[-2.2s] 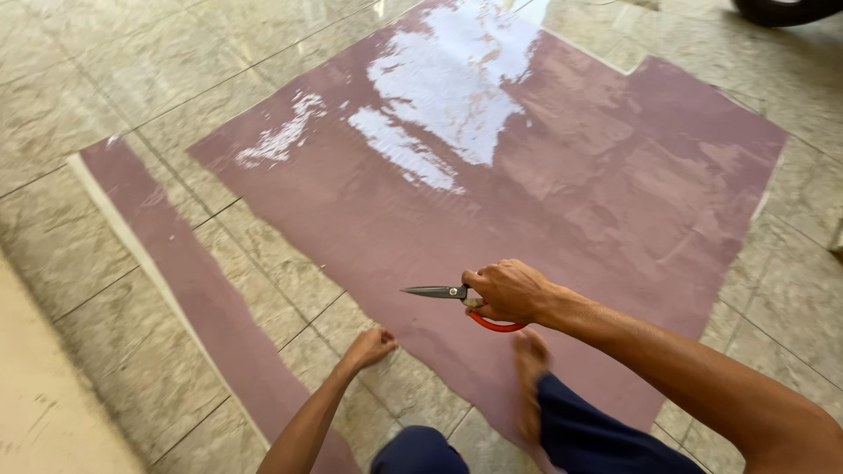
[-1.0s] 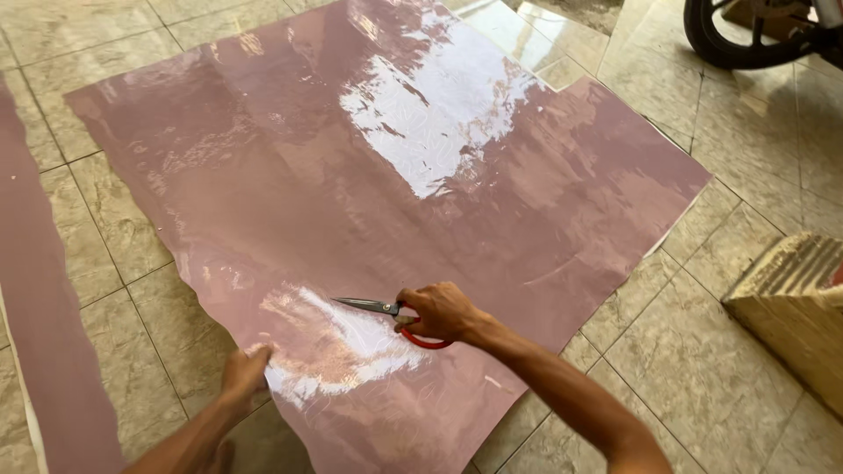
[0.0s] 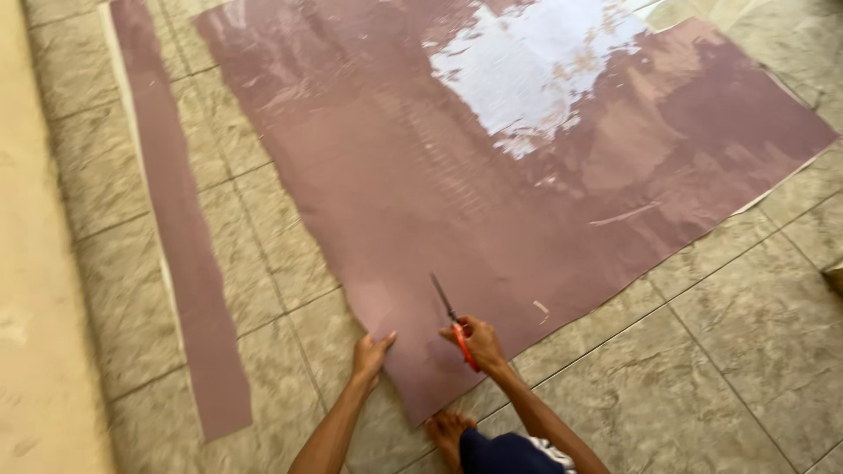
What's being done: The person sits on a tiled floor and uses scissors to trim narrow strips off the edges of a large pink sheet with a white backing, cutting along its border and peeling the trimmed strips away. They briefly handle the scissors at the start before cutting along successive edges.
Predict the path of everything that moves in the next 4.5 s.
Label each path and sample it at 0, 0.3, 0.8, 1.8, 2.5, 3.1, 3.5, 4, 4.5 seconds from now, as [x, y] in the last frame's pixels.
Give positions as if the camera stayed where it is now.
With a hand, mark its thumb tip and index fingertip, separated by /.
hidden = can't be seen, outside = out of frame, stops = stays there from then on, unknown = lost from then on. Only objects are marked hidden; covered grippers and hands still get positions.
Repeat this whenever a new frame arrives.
red-handled scissors: [456, 325] [465, 339] [452, 423] [403, 363] [392, 344] [399, 342] [394, 325] [391, 323] [386, 310]
large glossy pink sheet: [487, 158] [480, 169] [474, 208] [479, 217] stops
left hand: [400, 323]/[396, 316] [358, 290]/[355, 291] [377, 349]/[380, 338] [374, 351]/[377, 339] [361, 339]/[369, 335] [366, 342]/[372, 337] [365, 344]/[371, 340] [376, 362]/[382, 360] [369, 359]/[378, 354]
right hand: [439, 327]/[450, 320] [446, 344]/[458, 344] [444, 417]/[445, 428] [404, 348]/[400, 381] [389, 330]/[397, 362] [393, 331]/[389, 362] [391, 313]/[394, 344] [382, 312]/[389, 339] [380, 297]/[371, 328]

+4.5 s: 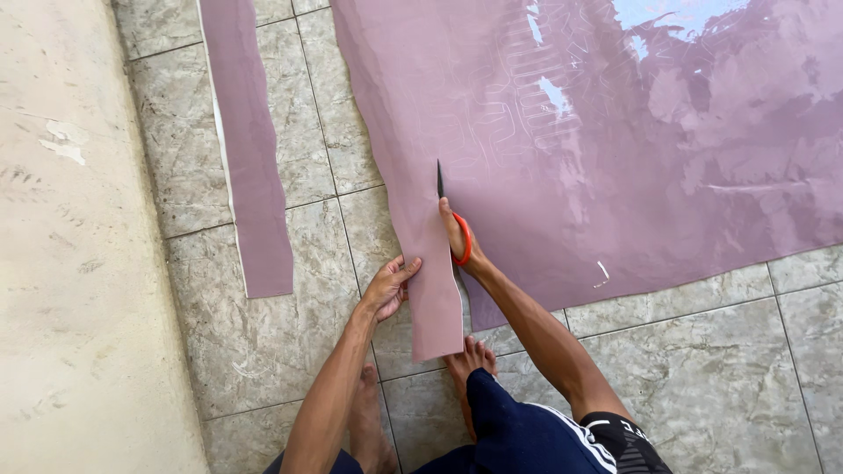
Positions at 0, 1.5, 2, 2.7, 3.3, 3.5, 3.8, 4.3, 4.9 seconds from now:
red-handled scissors: [448, 215] [438, 186] [435, 162] [416, 130] [413, 113] [437, 144] [461, 148] [483, 170] [440, 98]
long pink strip with white backing: [429, 270] [432, 273] [428, 265] [417, 254] [314, 213] [265, 103] [298, 169] [305, 170] [284, 152]
left hand: [418, 260]/[428, 256] [424, 299]/[438, 296] [423, 304]/[436, 299] [415, 311]/[427, 307] [272, 258]/[294, 257] [145, 143]/[129, 139] [361, 112]/[344, 71] [422, 140]/[427, 104] [385, 124]/[391, 78]
right hand: [445, 199]/[427, 229] [427, 166]/[435, 203] [424, 146]/[440, 180] [403, 108]/[413, 151] [400, 98]/[407, 129] [418, 134]/[432, 158] [443, 154]/[464, 153] [456, 166]/[476, 178] [415, 104]/[436, 109]

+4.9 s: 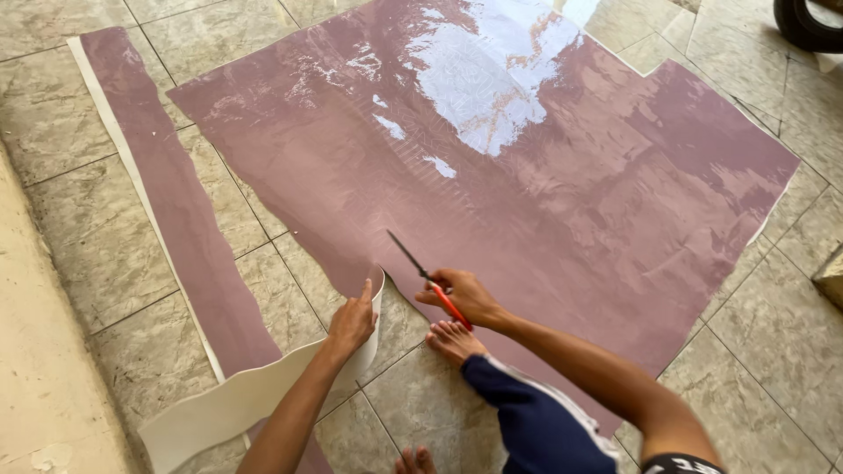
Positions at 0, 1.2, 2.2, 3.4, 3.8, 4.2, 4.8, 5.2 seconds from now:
red-handled scissors: [432, 283] [385, 293] [363, 254] [324, 217] [315, 212] [299, 201] [300, 187] [292, 180]
long pink strip with white backing: [290, 373] [316, 388] [329, 393] [355, 372] [359, 362] [358, 343] [276, 360] [230, 351]
left hand: [378, 311]/[370, 272] [379, 331]/[375, 332] [377, 337]/[368, 326] [371, 350]/[358, 337] [370, 353]/[355, 339] [365, 354]/[350, 340] [273, 398]/[269, 395] [212, 383]/[183, 376]
right hand: [417, 295]/[427, 290] [377, 282]/[387, 307] [352, 244]/[366, 267] [312, 204]/[329, 230] [301, 200]/[317, 225] [282, 187]/[300, 218] [285, 178]/[302, 200] [274, 170]/[292, 193]

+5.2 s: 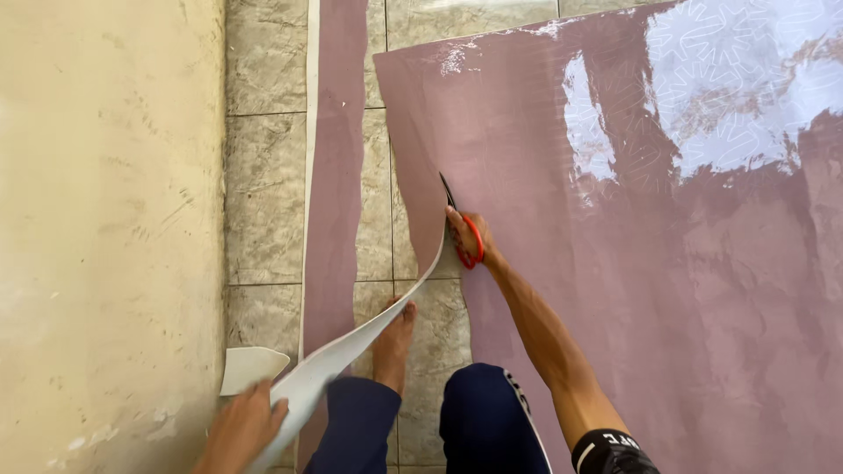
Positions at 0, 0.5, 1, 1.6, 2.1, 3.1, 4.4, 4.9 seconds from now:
red-handled scissors: [457, 219] [458, 207] [457, 200] [458, 183] [454, 177] [455, 141] [459, 100] [461, 151]
long pink strip with white backing: [323, 369] [431, 337] [443, 315] [469, 295] [470, 291] [471, 283] [477, 256] [475, 265]
left hand: [297, 400]/[281, 371] [418, 172]/[412, 187] [424, 167]/[427, 161] [421, 149]/[422, 141] [413, 118]/[411, 99] [417, 105]/[415, 90] [418, 117]/[423, 106] [387, 123]/[400, 116]
right hand: [444, 201]/[450, 230] [451, 193]/[459, 224] [448, 184]/[447, 214] [453, 175]/[454, 198] [451, 178]/[450, 195] [446, 136]/[434, 145] [457, 96]/[447, 113] [443, 158]/[450, 144]

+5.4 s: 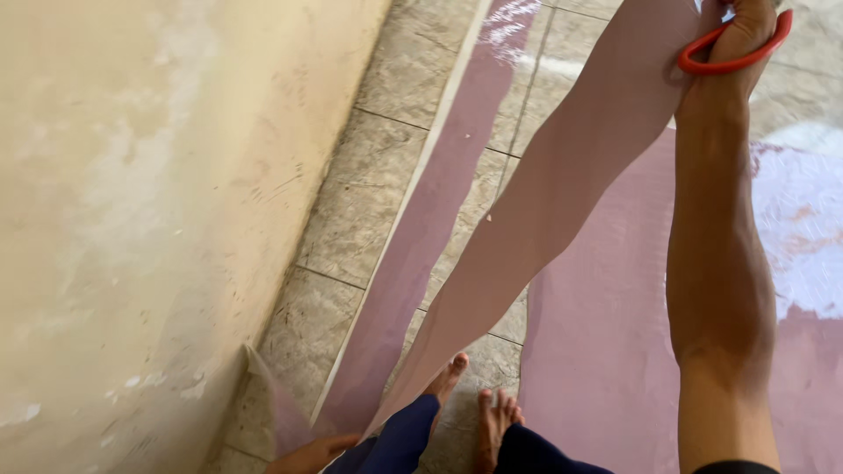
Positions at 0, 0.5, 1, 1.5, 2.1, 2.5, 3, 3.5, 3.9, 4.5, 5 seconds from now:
red-handled scissors: [731, 37] [476, 179] [476, 190] [487, 270] outside outside outside outside outside outside outside
large glossy pink sheet: [645, 336] [645, 336] [645, 336] [645, 336] [645, 336] outside outside outside outside outside outside
long pink strip with white backing: [507, 244] [391, 270] [388, 277] [392, 302] outside stops
left hand: [361, 439]/[371, 426] [333, 400]/[306, 388] [329, 435]/[320, 399] [354, 406]/[345, 393] outside outside outside outside outside outside outside
right hand: outside/[709, 20] [457, 166]/[481, 167] [457, 190]/[481, 187] [467, 272]/[493, 269] outside outside outside outside outside outside outside

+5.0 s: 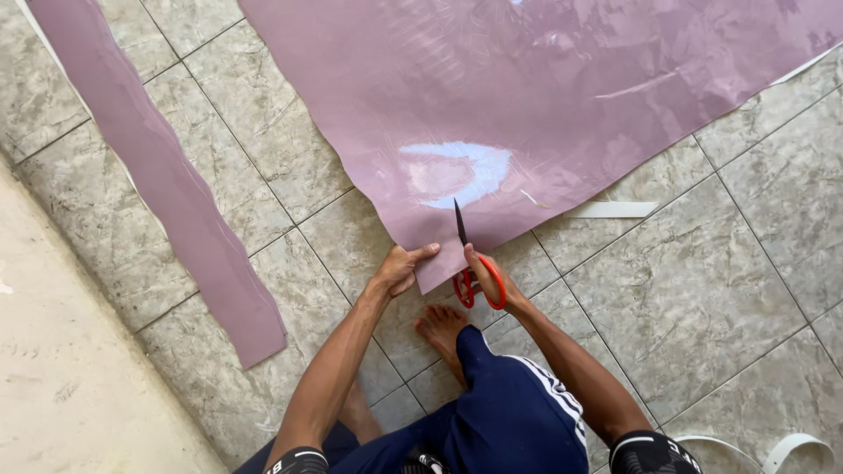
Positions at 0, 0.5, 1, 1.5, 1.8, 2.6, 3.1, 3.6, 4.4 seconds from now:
red-handled scissors: [468, 255] [473, 257] [454, 242] [439, 214] [435, 202] [414, 185] [413, 173] [398, 166] [381, 136]
pink strip with white backing: hidden [432, 261] [427, 260] [423, 252] [418, 246] [417, 250] [417, 251] [415, 250] [410, 245]
left hand: [438, 243]/[442, 238] [411, 231]/[413, 225] [410, 233]/[413, 225] [409, 235]/[414, 229] [407, 236]/[412, 229] [419, 265]/[425, 257] [422, 272]/[430, 265] [429, 287]/[438, 280] [432, 300]/[442, 295]
right hand: [472, 247]/[465, 281] [463, 250]/[475, 275] [446, 230]/[455, 263] [432, 197]/[434, 232] [426, 193]/[443, 221] [404, 169]/[415, 205] [401, 161]/[424, 189] [381, 152]/[396, 184] [368, 125]/[392, 150]

